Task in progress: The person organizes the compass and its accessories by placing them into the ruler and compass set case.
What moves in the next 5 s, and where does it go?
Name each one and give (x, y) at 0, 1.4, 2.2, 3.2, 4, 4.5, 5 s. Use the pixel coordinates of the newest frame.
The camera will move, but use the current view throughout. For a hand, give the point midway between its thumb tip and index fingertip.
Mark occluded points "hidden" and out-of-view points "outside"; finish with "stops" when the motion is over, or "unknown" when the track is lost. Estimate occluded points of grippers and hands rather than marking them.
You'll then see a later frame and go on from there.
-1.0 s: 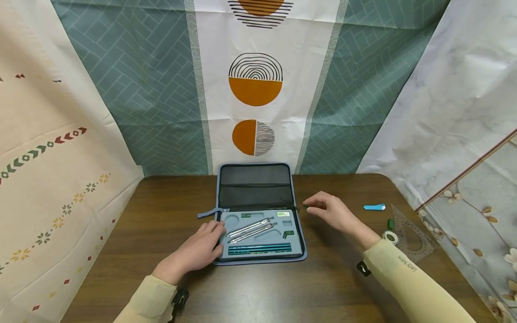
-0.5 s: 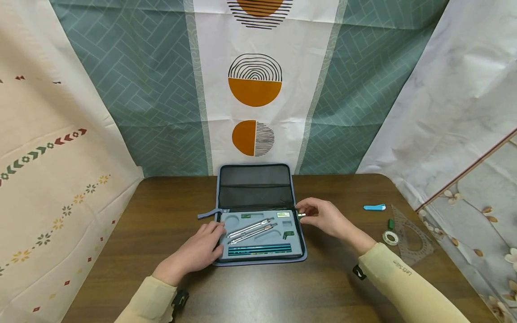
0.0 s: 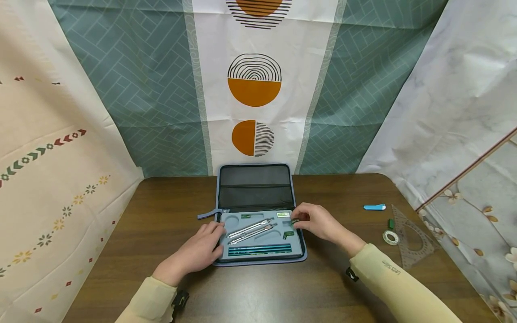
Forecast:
right hand: (291, 223) (285, 227) (288, 224) (344, 209) (363, 204) (370, 207) (373, 209)

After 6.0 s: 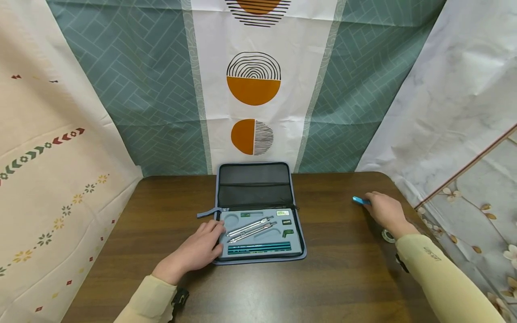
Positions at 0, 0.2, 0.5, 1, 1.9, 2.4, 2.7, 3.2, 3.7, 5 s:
blue utility knife: (361, 201) (352, 199) (338, 199) (326, 204) (312, 206) (295, 216) (282, 224) (268, 233) (264, 234) (264, 236)
right hand: (362, 205) (353, 203) (338, 203) (326, 208) (313, 209) (297, 219) (285, 225) (270, 233) (265, 236) (266, 237)

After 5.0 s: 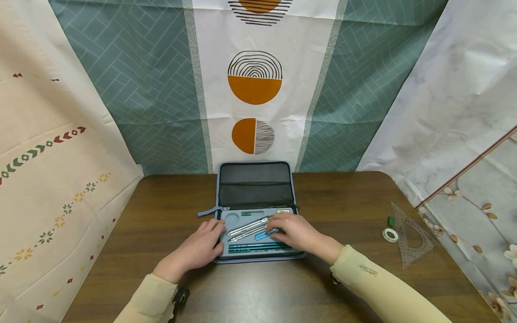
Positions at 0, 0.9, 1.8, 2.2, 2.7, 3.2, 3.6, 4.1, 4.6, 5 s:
small roll of tape: (390, 235) (390, 235) (390, 235) (390, 235) (390, 235) (390, 235) (385, 232) (358, 225) (329, 220) (304, 219)
right hand: (267, 236) (307, 224) (357, 220) (371, 227) (379, 230) (383, 234) (377, 232) (351, 225) (323, 220) (298, 220)

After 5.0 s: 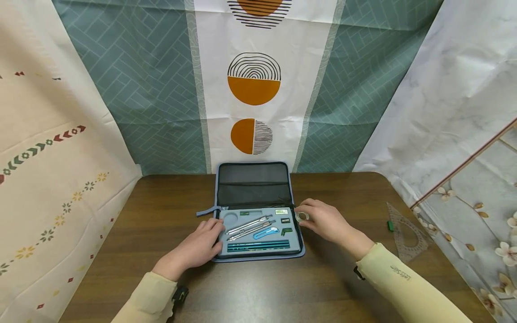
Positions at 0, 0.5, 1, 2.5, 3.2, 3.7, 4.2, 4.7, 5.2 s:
small roll of tape: (302, 216) (276, 217) (256, 218) (229, 219) stops
right hand: (296, 219) (270, 220) (249, 220) (223, 222) (222, 221) (223, 222) (225, 222) (244, 213) (271, 211)

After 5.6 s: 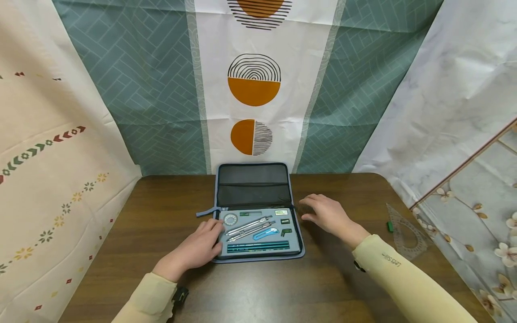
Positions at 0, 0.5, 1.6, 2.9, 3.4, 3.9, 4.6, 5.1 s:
small green rectangular lead box: (390, 227) (390, 227) hidden (389, 225) (389, 225) (382, 220) (359, 213) (335, 209)
right hand: (299, 211) (326, 211) (371, 216) (383, 227) (384, 227) (377, 222) (355, 214) (332, 209)

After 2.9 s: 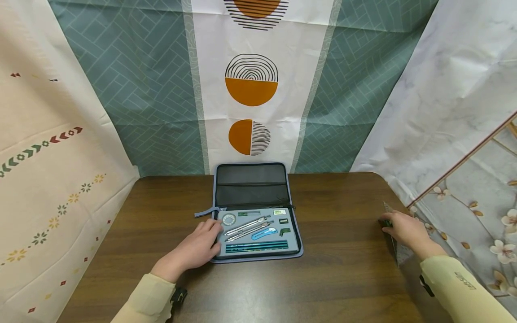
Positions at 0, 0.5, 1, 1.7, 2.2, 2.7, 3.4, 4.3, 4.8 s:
small green rectangular lead box: (387, 223) (387, 223) (380, 218) (357, 212) (332, 209) (317, 204) (294, 206) (260, 211) (254, 212)
right hand: (381, 226) (382, 226) (375, 221) (353, 213) (330, 208) (315, 204) (292, 207) (257, 212) (252, 214)

